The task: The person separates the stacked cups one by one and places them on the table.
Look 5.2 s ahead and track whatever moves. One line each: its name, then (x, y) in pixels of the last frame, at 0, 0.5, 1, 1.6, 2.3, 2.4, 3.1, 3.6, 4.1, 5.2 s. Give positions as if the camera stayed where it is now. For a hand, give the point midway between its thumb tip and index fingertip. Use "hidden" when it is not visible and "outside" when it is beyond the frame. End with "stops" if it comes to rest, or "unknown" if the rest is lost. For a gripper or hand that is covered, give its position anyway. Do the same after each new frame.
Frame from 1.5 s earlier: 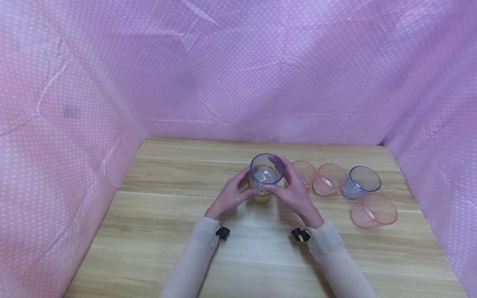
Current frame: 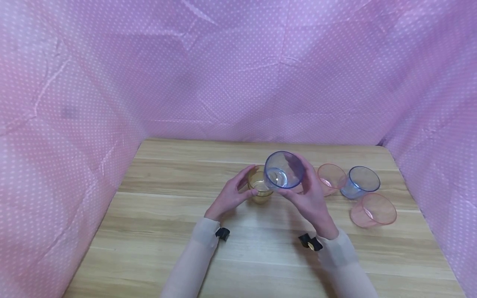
blue translucent plastic cup: (283, 172) (295, 174) (306, 176) (322, 180) (333, 188) (333, 188) (332, 198) (332, 205) stops
right hand: (284, 172) (297, 175) (307, 178) (323, 182) (335, 191) (336, 192) (335, 201) (335, 206) (335, 207) (347, 196)

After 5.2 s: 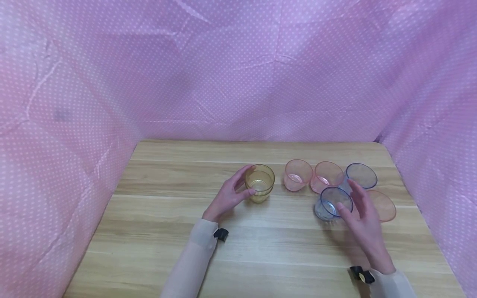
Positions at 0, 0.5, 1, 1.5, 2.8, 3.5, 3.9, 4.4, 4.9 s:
right hand: (345, 194) (332, 188) (300, 186) (271, 177) (265, 176) (259, 179) stops

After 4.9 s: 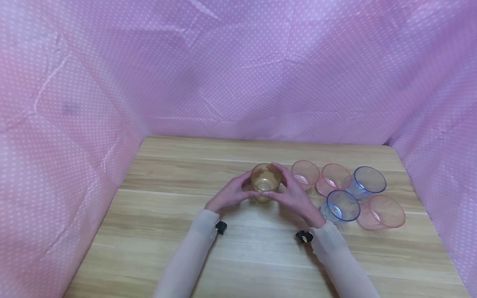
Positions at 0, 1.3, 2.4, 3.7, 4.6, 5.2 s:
yellow translucent plastic cup: (265, 179) (268, 177) (283, 176) (302, 194) (301, 201) (303, 203)
right hand: (265, 179) (269, 177) (284, 178) (304, 195) (301, 203) (303, 204)

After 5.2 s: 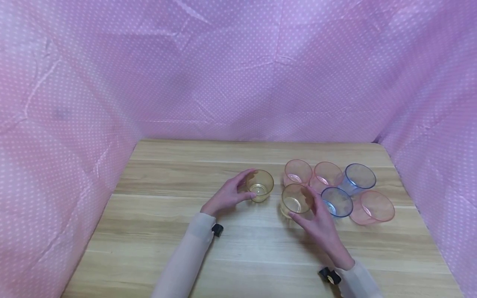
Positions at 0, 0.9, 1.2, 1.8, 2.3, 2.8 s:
right hand: (296, 202) (302, 203) (301, 202) (304, 192) (299, 182) (299, 180)

